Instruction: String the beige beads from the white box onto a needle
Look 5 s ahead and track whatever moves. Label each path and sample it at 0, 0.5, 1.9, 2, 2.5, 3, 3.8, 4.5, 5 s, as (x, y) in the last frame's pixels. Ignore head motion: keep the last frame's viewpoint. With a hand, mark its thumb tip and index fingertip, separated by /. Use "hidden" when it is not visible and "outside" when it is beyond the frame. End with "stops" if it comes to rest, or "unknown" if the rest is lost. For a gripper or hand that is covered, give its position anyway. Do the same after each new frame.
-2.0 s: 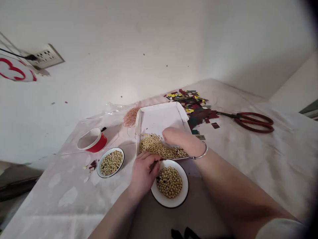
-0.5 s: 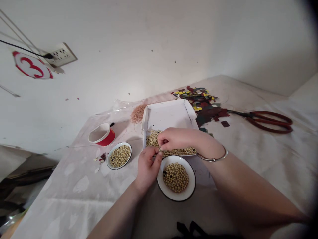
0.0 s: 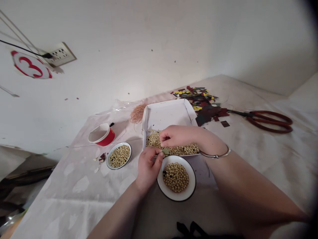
thin needle with small dark square tab: (163, 152) (159, 152) (154, 149) (154, 149) (154, 148) (150, 147) (152, 149) (156, 149) (157, 150)
left hand: (162, 153)/(163, 155) (159, 152)/(160, 152) (155, 151)/(154, 148) (155, 151)/(154, 148) (153, 150)/(155, 150) (147, 147)/(150, 157) (149, 149)/(154, 155) (153, 150)/(158, 152) (154, 150)/(159, 153)
right hand: (166, 146)/(167, 148) (164, 153)/(165, 152) (154, 148)/(161, 150) (155, 148)/(161, 150) (153, 146)/(161, 149) (153, 147)/(156, 145) (149, 149)/(158, 154) (167, 140)/(172, 140) (174, 143)/(172, 142)

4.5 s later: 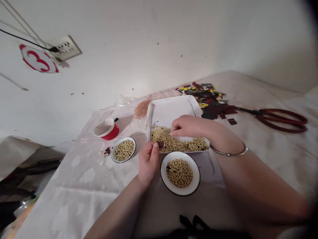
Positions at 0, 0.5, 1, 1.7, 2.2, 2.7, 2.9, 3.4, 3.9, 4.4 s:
right hand: (172, 135)/(176, 136) (178, 139)/(176, 138) (179, 141)/(176, 139) (180, 137)/(177, 137) unknown

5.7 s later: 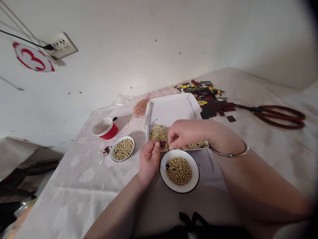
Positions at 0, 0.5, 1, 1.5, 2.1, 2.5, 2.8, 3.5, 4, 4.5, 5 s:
right hand: (173, 148)/(175, 150) (178, 137)/(178, 136) (177, 139)/(175, 138) (176, 140)/(175, 140) (168, 148)/(171, 151) (163, 145)/(167, 147) (163, 145)/(166, 141) (166, 148)/(168, 148) stops

